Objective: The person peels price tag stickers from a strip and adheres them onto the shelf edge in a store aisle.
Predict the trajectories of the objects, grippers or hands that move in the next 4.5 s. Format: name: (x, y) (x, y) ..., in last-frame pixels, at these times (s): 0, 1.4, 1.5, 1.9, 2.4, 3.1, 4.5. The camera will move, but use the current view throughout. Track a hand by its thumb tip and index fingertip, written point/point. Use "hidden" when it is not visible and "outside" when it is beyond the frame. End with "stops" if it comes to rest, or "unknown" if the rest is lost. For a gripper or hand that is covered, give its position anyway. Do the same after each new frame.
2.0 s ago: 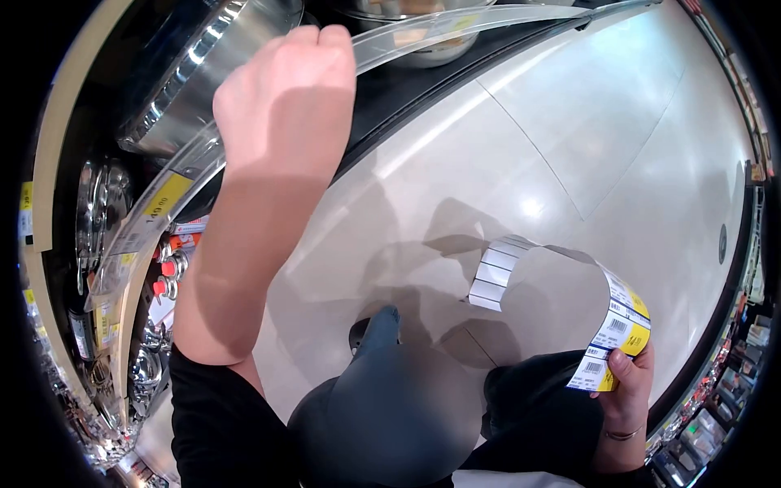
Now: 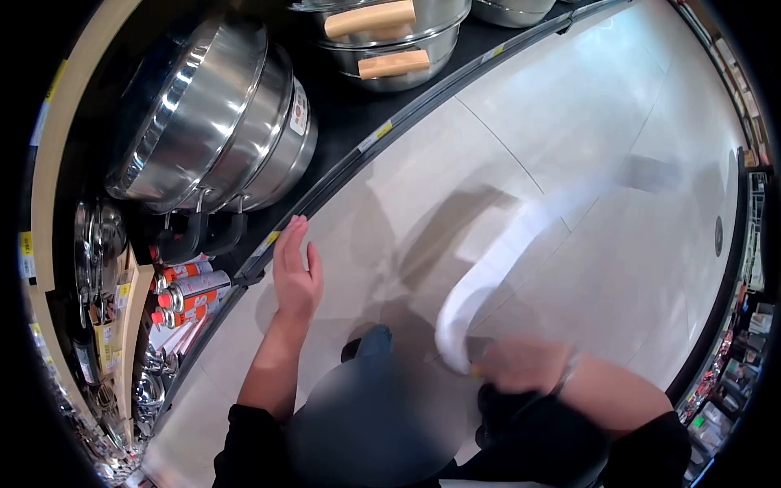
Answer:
long strip of yellow and white price tags: (500, 256) (495, 346) (494, 347) (493, 345) (526, 339) (458, 299) (377, 332)
109 price tag: hidden (409, 254) (408, 255) (408, 255) (436, 260) hidden hidden
129 price tag: hidden (420, 265) (419, 265) (418, 265) (449, 272) hidden hidden
left hand: (309, 241)/(304, 221) (343, 189)/(349, 155) (343, 189)/(349, 155) (342, 188)/(349, 156) (354, 207)/(356, 178) (462, 347)/(466, 298) (402, 387)/(361, 345)
right hand: (511, 365)/(512, 365) (576, 460)/(563, 448) (577, 461)/(563, 448) (577, 461)/(564, 446) (591, 453)/(586, 433) (510, 454)/(490, 437) (492, 180)/(490, 158)

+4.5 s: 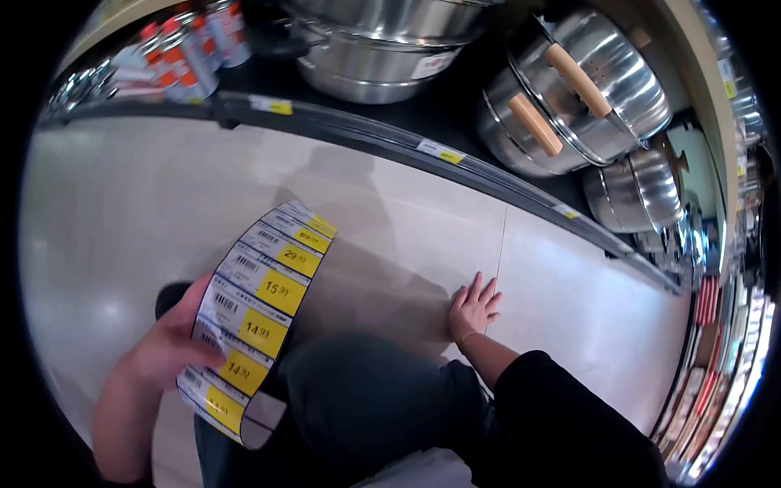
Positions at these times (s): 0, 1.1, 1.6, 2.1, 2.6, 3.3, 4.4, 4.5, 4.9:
long strip of yellow and white price tags: (269, 281) (153, 364) (132, 401) outside hidden hidden hidden hidden hidden
left hand: (231, 363)/(237, 272) outside/(202, 461) (212, 474)/(141, 412) outside/(125, 469) unknown
right hand: (465, 288)/(482, 272) (460, 290)/(456, 272) (443, 276)/(441, 262) outside outside outside outside outside outside

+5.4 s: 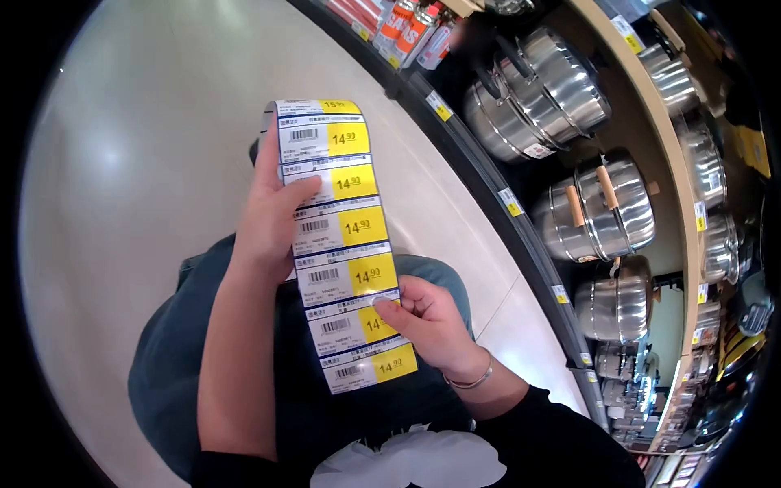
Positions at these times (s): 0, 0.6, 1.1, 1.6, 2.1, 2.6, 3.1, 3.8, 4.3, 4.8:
long strip of yellow and white price tags: (320, 112) (308, 137) (312, 127) (255, 105) (219, 123) (245, 168) (297, 221) (306, 213) (342, 195) (337, 200)
left hand: (315, 184)/(288, 121) (308, 179)/(289, 156) (310, 170)/(290, 143) (255, 151)/(236, 97) (172, 233)/(130, 98) (150, 250)/(129, 102) (199, 304)/(155, 89) (272, 251)/(252, 137) (323, 195)/(305, 157) (320, 203)/(303, 162)
right hand: (374, 313)/(367, 313) (353, 246)/(339, 252) (357, 246)/(343, 246) (365, 327)/(342, 310) (369, 406)/(359, 394) (365, 407)/(355, 396) (390, 353)/(347, 317) (338, 299)/(314, 290) (356, 234)/(342, 243) (355, 240)/(342, 246)

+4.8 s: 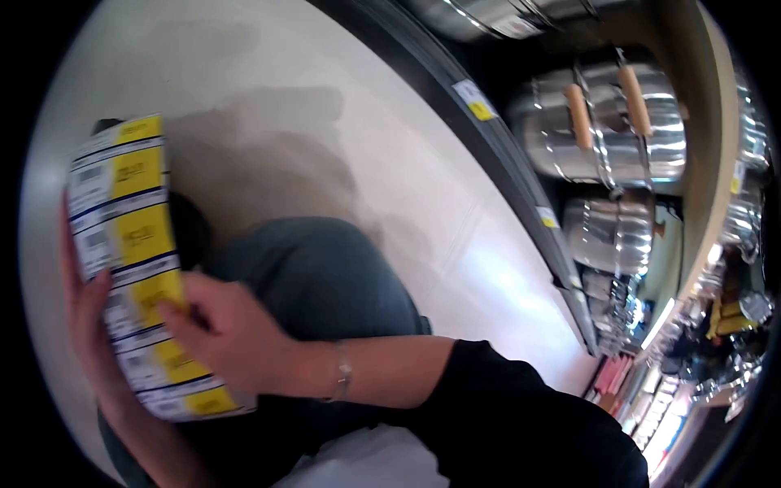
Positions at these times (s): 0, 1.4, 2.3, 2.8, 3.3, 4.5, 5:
left hand: (98, 273)/(79, 198) (247, 429)/(258, 399) (258, 434)/(266, 411) (268, 458)/(277, 435) outside unknown

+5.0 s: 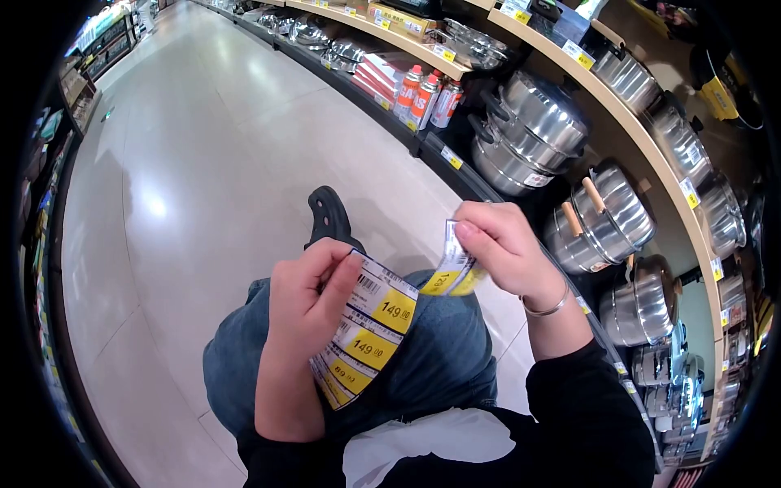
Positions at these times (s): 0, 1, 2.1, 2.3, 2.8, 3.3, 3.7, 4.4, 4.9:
long strip of yellow and white price tags: (354, 348) (354, 336) (348, 354) (351, 355) (351, 327) (356, 324) (352, 329) (364, 332) (362, 339)
109 price tag: (469, 278) (367, 245) (386, 254) (385, 260) (388, 255) (391, 251) (406, 242) (396, 260) (398, 265)
129 price tag: (449, 265) (400, 215) (403, 248) (397, 256) (401, 253) (401, 247) (405, 234) (397, 245) (404, 262)
left hand: (351, 254)/(353, 262) (347, 241)/(354, 235) (389, 269)/(382, 254) (386, 267)/(382, 260) (366, 261)/(356, 245) (375, 265)/(356, 230) (378, 259)/(346, 235) (364, 248)/(363, 254) (376, 262)/(383, 252)
right hand: (459, 224)/(462, 236) (420, 235)/(429, 233) (421, 260)/(411, 252) (415, 266)/(407, 257) (429, 253)/(428, 239) (442, 231)/(414, 229) (450, 239)/(432, 207) (439, 261)/(443, 231) (410, 261)/(403, 233)

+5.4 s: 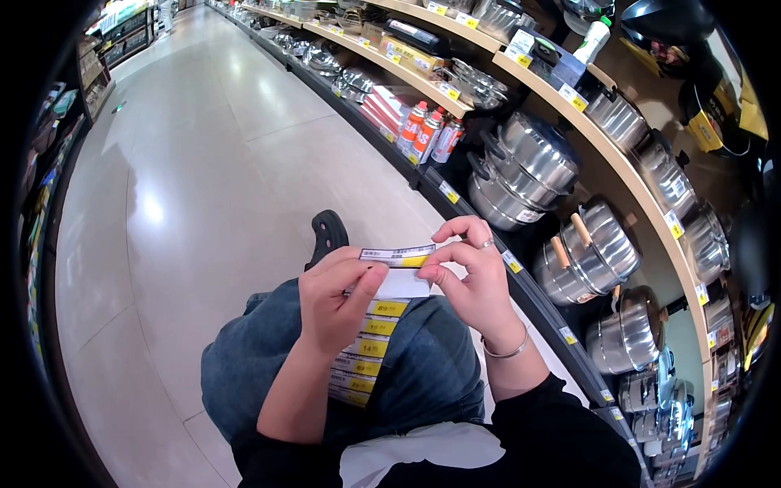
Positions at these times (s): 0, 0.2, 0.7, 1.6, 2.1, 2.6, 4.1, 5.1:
long strip of yellow and white price tags: (366, 342) (364, 344) (367, 349) (369, 370) (366, 369) (366, 350) (359, 339) (367, 357)
109 price tag: (400, 282) (399, 274) (386, 274) (404, 319) (405, 319) (388, 302) (381, 272) (385, 302)
129 price tag: (404, 283) (404, 278) (408, 273) (438, 309) (436, 310) (441, 286) (388, 230) (420, 303)
left hand: (377, 266)/(376, 266) (362, 260)/(369, 265) (379, 267)/(377, 261) (400, 288)/(399, 287) (400, 284)/(398, 285) (370, 262)/(369, 269) (370, 259)/(368, 253) (392, 282)/(390, 270)
right hand: (424, 272)/(432, 262) (431, 265)/(437, 260) (427, 263)/(433, 249) (414, 277)/(417, 277) (418, 273)/(420, 272) (450, 251)/(446, 249) (437, 259)/(468, 203) (419, 273)/(420, 270)

